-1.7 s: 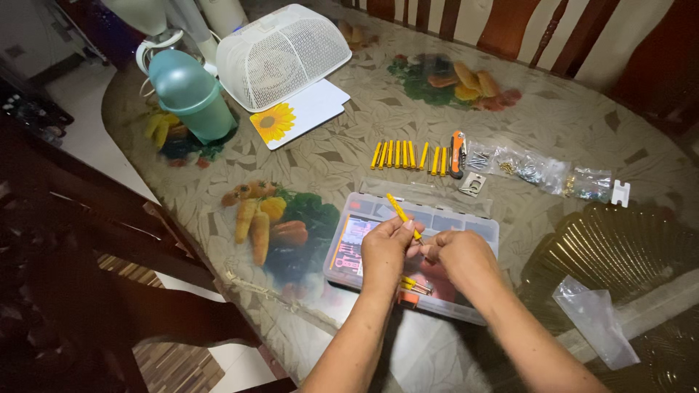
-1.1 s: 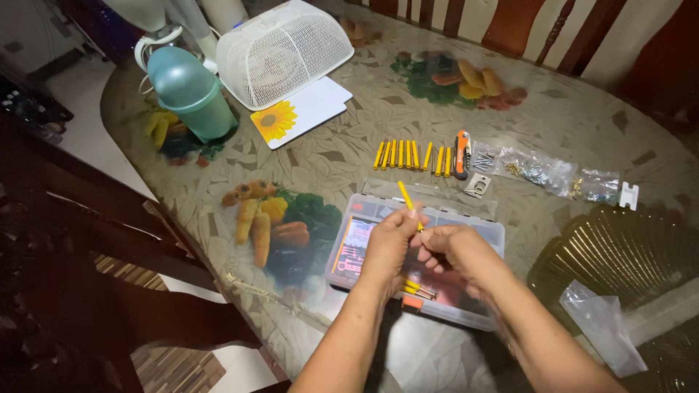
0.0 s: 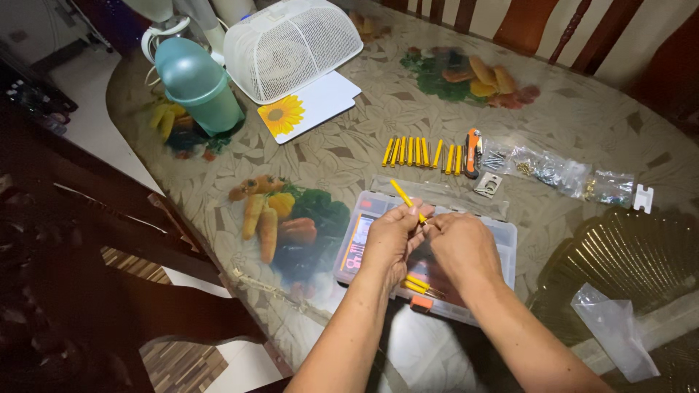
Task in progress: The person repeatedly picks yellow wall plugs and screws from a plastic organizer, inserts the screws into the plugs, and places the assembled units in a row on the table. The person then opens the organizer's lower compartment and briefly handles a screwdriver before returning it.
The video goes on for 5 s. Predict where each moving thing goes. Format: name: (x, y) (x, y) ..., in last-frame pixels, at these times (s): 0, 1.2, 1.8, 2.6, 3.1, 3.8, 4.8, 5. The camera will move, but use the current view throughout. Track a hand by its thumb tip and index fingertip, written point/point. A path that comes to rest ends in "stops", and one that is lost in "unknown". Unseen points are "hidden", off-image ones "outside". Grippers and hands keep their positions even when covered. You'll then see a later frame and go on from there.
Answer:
yellow wall plug: (408, 202) (389, 171) (363, 136) (367, 135) (367, 136) (379, 138) (380, 147) (380, 147)
long metal screw: (428, 225) (404, 190) (394, 162) (377, 134) (376, 135) (382, 148) stops
left hand: (414, 207)/(422, 202) (399, 179)/(398, 172) (371, 142)/(367, 138) (363, 140)/(358, 135) (360, 140)/(358, 133) (373, 140)/(370, 135) (383, 158)/(375, 147) (392, 167)/(383, 154)
right hand: (431, 228)/(433, 229) (403, 192)/(414, 196) (402, 165)/(407, 167) (374, 137)/(375, 137) (368, 139)/(373, 139) (385, 134)/(384, 129) (409, 168)/(410, 153) (414, 177)/(415, 162)

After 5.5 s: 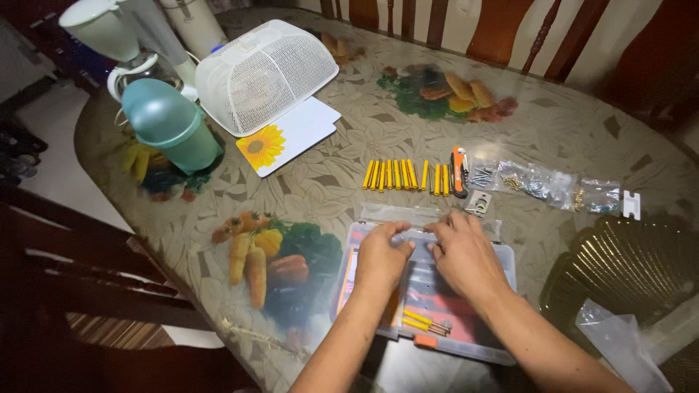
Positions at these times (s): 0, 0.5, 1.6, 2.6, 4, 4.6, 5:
yellow wall plug: (417, 317) (417, 317) (441, 280) (432, 254) (375, 204) (362, 176) (355, 163)
long metal screw: (440, 326) hidden hidden (452, 286) (415, 240) (398, 187) (371, 174)
left hand: (412, 244)/(404, 223) (422, 303)/(423, 280) (432, 300)/(412, 272) (449, 262)/(447, 265) (394, 216)/(387, 209) (365, 192)/(368, 189) (356, 178)/(352, 172)
right hand: (433, 250)/(428, 229) (439, 323)/(432, 297) (473, 302)/(474, 293) (465, 302)/(464, 308) (432, 257)/(438, 253) (405, 198)/(411, 198) (375, 176)/(380, 178)

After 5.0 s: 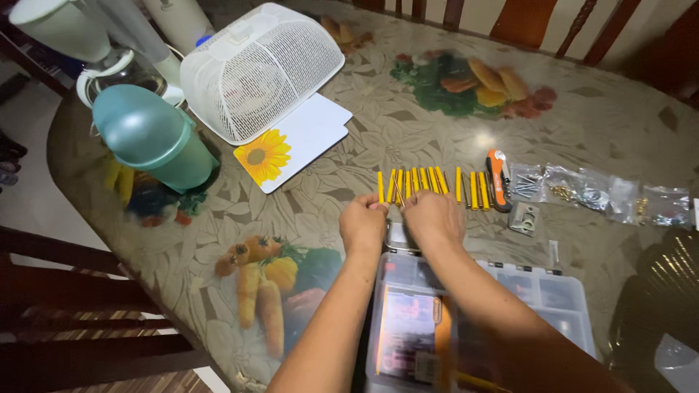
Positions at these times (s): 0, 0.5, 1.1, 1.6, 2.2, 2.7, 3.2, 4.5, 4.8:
long metal screw: (401, 200) (381, 178) (379, 174) (384, 185) (384, 185) (384, 185) hidden hidden hidden
left hand: (383, 207)/(378, 199) (372, 188)/(369, 181) (375, 187)/(367, 177) (382, 187)/(375, 177) (380, 186)/(375, 177) (375, 188)/(372, 179) (407, 204)/(390, 181) (543, 369)/(535, 331) outside/(541, 366)
right hand: (407, 205)/(412, 205) (392, 182)/(395, 185) (385, 184)/(386, 182) (402, 180)/(400, 174) (412, 194)/(411, 188) (413, 196)/(412, 190) (427, 216)/(431, 197) (551, 363)/(539, 329) (559, 384)/(545, 351)

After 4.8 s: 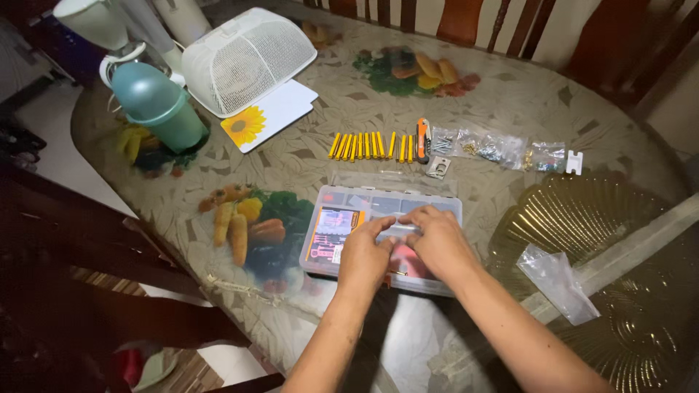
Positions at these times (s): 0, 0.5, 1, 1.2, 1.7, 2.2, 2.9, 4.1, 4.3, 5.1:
yellow wall plug: hidden hidden (363, 269) (363, 269) (364, 268) (379, 241) (374, 220) (362, 207) (364, 208) (369, 212)
long metal screw: hidden hidden hidden hidden hidden (394, 251) (396, 249) (389, 230) (390, 231) (401, 233)
left hand: (394, 241)/(392, 222) (377, 244)/(379, 223) (348, 255)/(362, 233) (346, 265)/(358, 238) (349, 260)/(355, 237) (346, 240)/(350, 216) (370, 209)/(378, 203) (375, 212)/(377, 206) (379, 212)/(380, 204) (379, 217)/(382, 207)
right hand: (408, 240)/(402, 221) (397, 249)/(393, 231) (379, 264)/(371, 251) (367, 282)/(356, 259) (359, 276)/(371, 268) (387, 251)/(390, 253) (394, 246)/(391, 247) (383, 238)/(401, 239) (384, 237)/(401, 238) (409, 237)/(413, 235)

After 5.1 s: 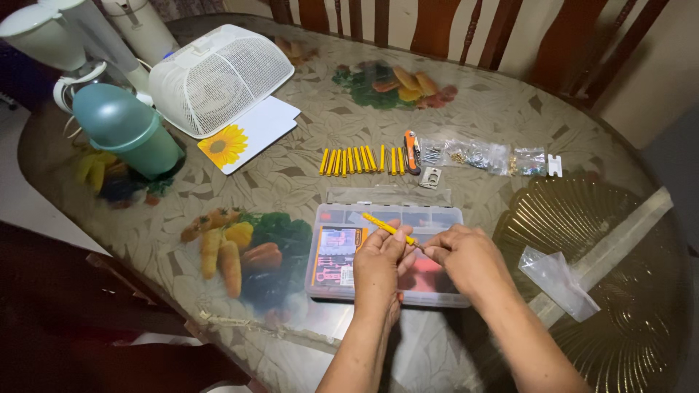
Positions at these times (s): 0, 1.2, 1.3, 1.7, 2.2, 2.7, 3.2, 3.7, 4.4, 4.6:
yellow wall plug: (388, 228) (375, 222) (377, 222) (381, 225) (393, 229) (394, 224) (384, 216) (382, 207) (339, 163) (323, 149)
long metal screw: (422, 247) (420, 241) (421, 242) (427, 231) (434, 227) (432, 216) (421, 232) (414, 224) (355, 178) (344, 169)
left hand: (400, 232)/(398, 221) (383, 225)/(387, 218) (386, 224)/(391, 220) (391, 224)/(399, 228) (404, 229)/(407, 230) (400, 227)/(407, 229) (386, 214)/(391, 217) (393, 206)/(397, 211) (351, 175)/(349, 172) (336, 159)/(337, 158)
right hand: (430, 250)/(431, 248) (436, 258)/(438, 250) (436, 259)/(437, 249) (431, 250)/(427, 251) (438, 232)/(427, 233) (437, 230)/(425, 232) (436, 247)/(432, 247) (422, 234)/(422, 230) (361, 187)/(362, 191) (354, 183)/(355, 180)

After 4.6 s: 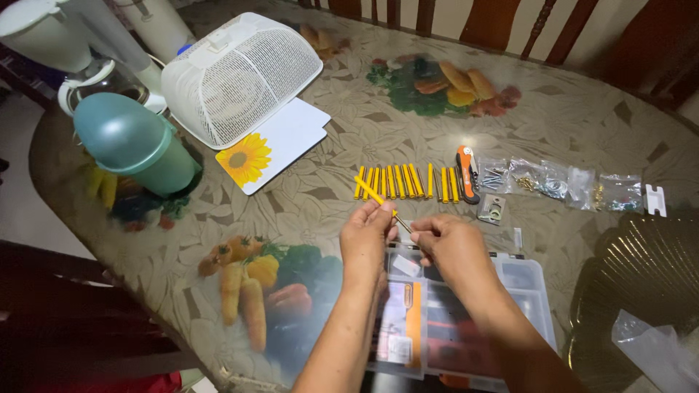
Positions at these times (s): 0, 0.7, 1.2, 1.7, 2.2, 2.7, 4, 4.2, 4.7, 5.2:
yellow wall plug: (375, 195) (375, 184) (347, 179) (345, 173) (349, 170) (351, 171) (356, 174) stops
long metal screw: (403, 224) (386, 207) (355, 201) (351, 193) (346, 185) (348, 187) (353, 194) stops
left hand: (389, 203)/(389, 198) (384, 203)/(379, 193) (354, 197)/(349, 190) (346, 186)/(341, 180) (345, 181)/(346, 171) (348, 182)/(344, 175) (399, 259)/(385, 231) (414, 285)/(394, 252) (453, 358)/(404, 297) (450, 370)/(405, 323)
right hand: (412, 235)/(412, 228) (390, 207)/(396, 210) (372, 214)/(375, 203) (377, 209)/(381, 206) (391, 205)/(393, 202) (395, 209)/(397, 203) (457, 271)/(451, 247) (474, 291)/(463, 259) (508, 342)/(492, 296) outside/(493, 350)

